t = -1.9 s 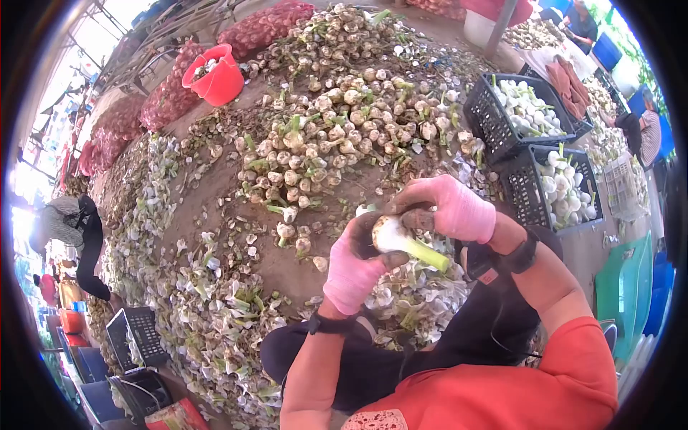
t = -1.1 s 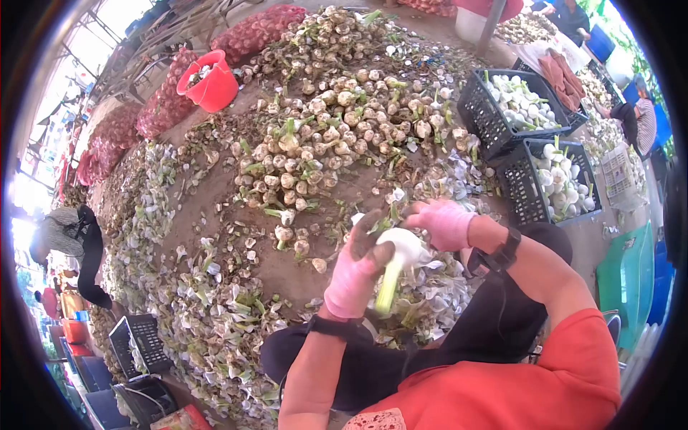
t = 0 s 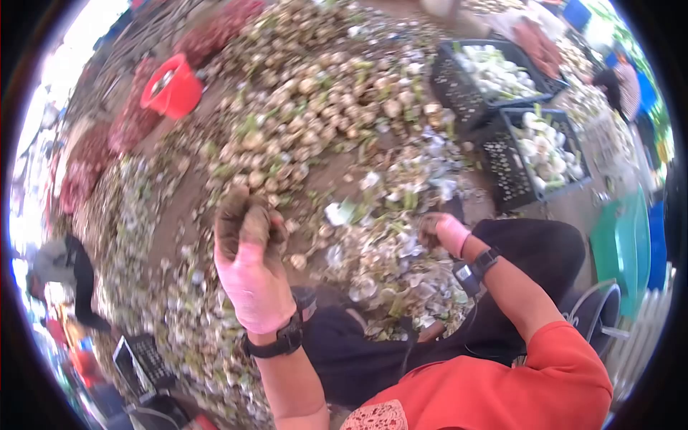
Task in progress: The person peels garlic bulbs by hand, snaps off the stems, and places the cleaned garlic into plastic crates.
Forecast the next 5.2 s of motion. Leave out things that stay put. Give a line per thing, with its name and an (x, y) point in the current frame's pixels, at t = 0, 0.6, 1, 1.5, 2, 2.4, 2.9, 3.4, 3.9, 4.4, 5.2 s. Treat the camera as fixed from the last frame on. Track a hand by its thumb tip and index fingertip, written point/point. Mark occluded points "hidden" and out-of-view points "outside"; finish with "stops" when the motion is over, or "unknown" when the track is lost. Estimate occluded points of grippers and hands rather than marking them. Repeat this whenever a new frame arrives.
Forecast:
small garlic bulb with stem: hidden hidden (349, 261) (320, 261) (328, 259) (325, 259) (324, 259) (314, 264) (318, 259) (330, 281) (347, 287)
left hand: (259, 213)/(244, 190) (197, 278)/(190, 265) (240, 280)/(230, 260) (334, 265)/(309, 244) (346, 267)/(324, 250) (341, 269)/(318, 248) (338, 269)/(321, 247) (319, 270)/(312, 248) (293, 254)/(313, 240) (320, 283)/(331, 254) (327, 287)/(338, 263)
right hand: (421, 227)/(417, 227) (334, 246)/(324, 235) (342, 266)/(343, 252) (341, 256)/(327, 232) (335, 246)/(324, 238) (336, 250)/(322, 236) (332, 251)/(324, 241) (329, 260)/(326, 254) (332, 257)/(328, 248) (366, 218)/(359, 203) (347, 248)/(339, 238)

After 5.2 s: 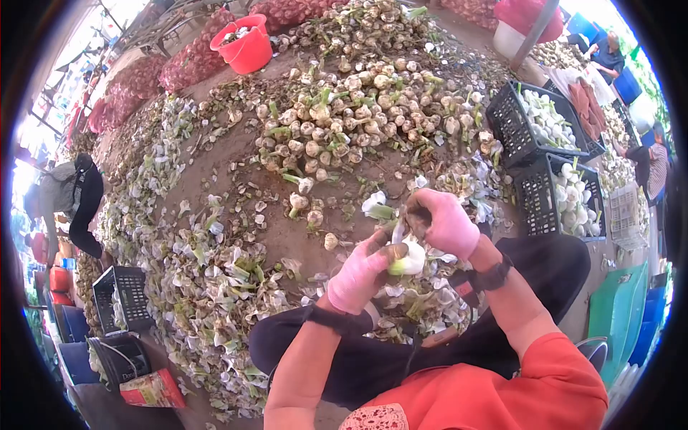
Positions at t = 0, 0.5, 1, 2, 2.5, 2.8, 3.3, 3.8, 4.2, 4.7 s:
small garlic bulb with stem: (409, 256) (398, 243) hidden hidden hidden hidden hidden hidden hidden hidden
garlic bulb with dry brownish stem: (330, 241) (330, 241) (330, 241) (331, 249) (353, 236) (379, 220) (389, 215) (379, 218) (381, 215) (389, 219)
left hand: (400, 245)/(406, 231) (399, 237)/(383, 218) (411, 254)/(400, 226) (344, 257)/(346, 213) (363, 238)/(344, 199) (385, 241)/(369, 199) (396, 232)/(372, 201) (393, 235)/(365, 205) (378, 215)/(374, 200) (362, 192)/(405, 202)
right hand: (415, 221)/(410, 210) (403, 269)/(388, 227) (546, 145)/(544, 140) (338, 253)/(328, 246) (373, 212)/(355, 216) (381, 221)/(358, 225) (396, 198)/(385, 190) (386, 203)/(382, 203) (396, 203)/(391, 208) (418, 215)/(408, 210)

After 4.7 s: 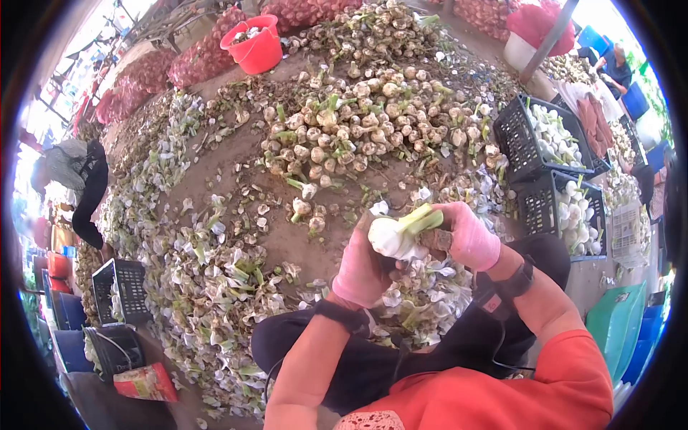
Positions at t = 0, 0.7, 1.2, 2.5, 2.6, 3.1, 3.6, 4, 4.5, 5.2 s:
garlic bulb with dry brownish stem: (389, 236) (424, 228) (454, 217) (503, 219) (541, 191) hidden hidden hidden hidden hidden
garlic bulb with short green stem: (317, 224) (317, 224) (317, 224) (317, 224) (317, 224) (317, 224) (317, 217) (335, 230) (390, 218) (389, 222)
left hand: (364, 208)/(407, 219) (407, 258)/(393, 222) (409, 253)/(400, 224) (402, 243)/(402, 243) (410, 251)/(410, 251) (414, 288)/(414, 260) (372, 263)/(368, 235) (349, 254)/(333, 216) (399, 234)/(383, 203) (404, 236)/(381, 204)
right hand: (418, 234)/(408, 229) (439, 212)/(432, 192) (427, 241)/(419, 228) (434, 260)/(419, 226) (450, 241)/(431, 215) (462, 168)/(457, 166) (321, 232)/(312, 223) (344, 216)/(340, 210) (396, 192)/(385, 192) (393, 195)/(390, 199)

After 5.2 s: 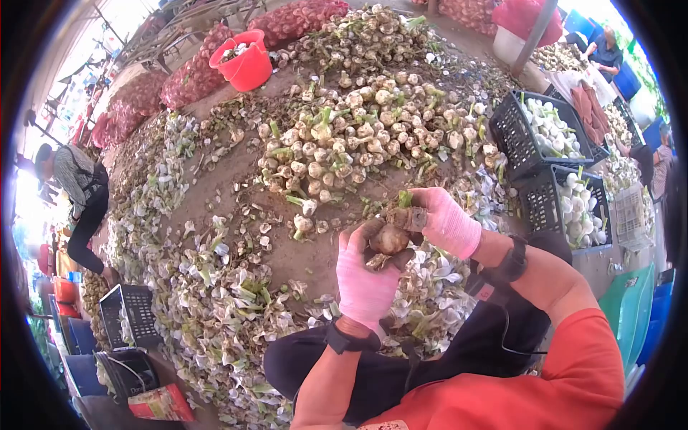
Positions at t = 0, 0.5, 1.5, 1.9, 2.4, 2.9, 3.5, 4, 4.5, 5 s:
garlic bulb with short green stem: (390, 239) (387, 237) (426, 240) (420, 240) (432, 257) (430, 253) (433, 259) (426, 261) (440, 268) (441, 251)
left hand: (407, 253)/(381, 223) (357, 231)/(387, 222) (428, 260)/(412, 225) (415, 251)/(409, 228) (418, 262)/(414, 233) (439, 265)/(413, 233) (438, 259)/(418, 235) (439, 271)/(415, 239) (449, 285)/(425, 241) (444, 258)/(418, 236)
right hand: (392, 214)/(390, 217) (404, 220)/(397, 218) (440, 236)/(427, 209) (449, 247)/(435, 229) (452, 235)/(444, 231) (444, 254)/(428, 239) (442, 256)/(432, 243) (455, 269)/(438, 259) (455, 252)/(448, 243) (440, 268)/(423, 240)

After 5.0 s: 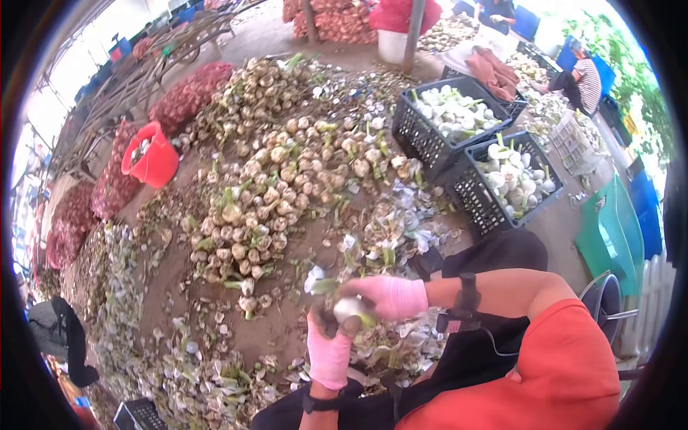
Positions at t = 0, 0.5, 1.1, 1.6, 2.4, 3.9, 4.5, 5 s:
small garlic bulb with thin stem: hidden hidden hidden (263, 305) (283, 307) (300, 307) (306, 314) (301, 317)
left hand: (353, 317)/(329, 298) (357, 325)/(339, 301) (293, 344)/(281, 327) (271, 339)/(241, 319) (298, 313)/(268, 298) (299, 320)/(295, 296) (289, 316)/(297, 294) (298, 325)/(288, 296)
right hand: (364, 319)/(337, 300) (372, 217)/(368, 217) (266, 300)/(259, 295) (257, 295)/(265, 294) (278, 286)/(275, 290) (320, 292)/(302, 274) (328, 297)/(313, 284) (324, 299)/(293, 284)

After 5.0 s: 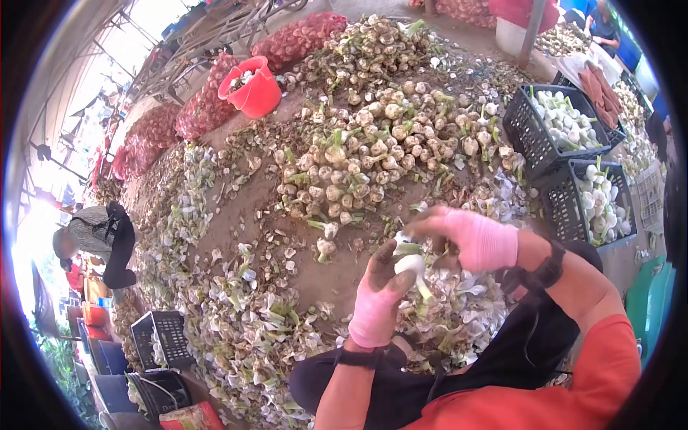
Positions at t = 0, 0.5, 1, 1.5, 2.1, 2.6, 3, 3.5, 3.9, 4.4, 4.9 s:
small garlic bulb with thin stem: (410, 268) (539, 118) hidden hidden hidden hidden hidden hidden hidden hidden hidden
garlic bulb with long green stem: hidden hidden hidden hidden (393, 243) (354, 272) (383, 257) (389, 249) (395, 256) (420, 272) (413, 273)
left hand: (407, 275)/(399, 244) (406, 271)/(402, 263) (441, 288)/(440, 269) (382, 288)/(379, 270) (409, 309)/(403, 287) (370, 286)/(346, 250) (404, 266)/(372, 239) (399, 260)/(377, 233) (382, 259)/(385, 239) (432, 295)/(412, 251) (430, 279)/(404, 240)
right hand: (437, 256)/(412, 233) (535, 126)/(530, 120) (425, 246)/(419, 238) (340, 221)/(327, 209) (399, 247)/(397, 247) (380, 266)/(376, 257) (382, 236)/(373, 222) (414, 234)/(405, 220) (430, 241)/(413, 225) (460, 217)/(438, 200) (444, 266)/(428, 250)

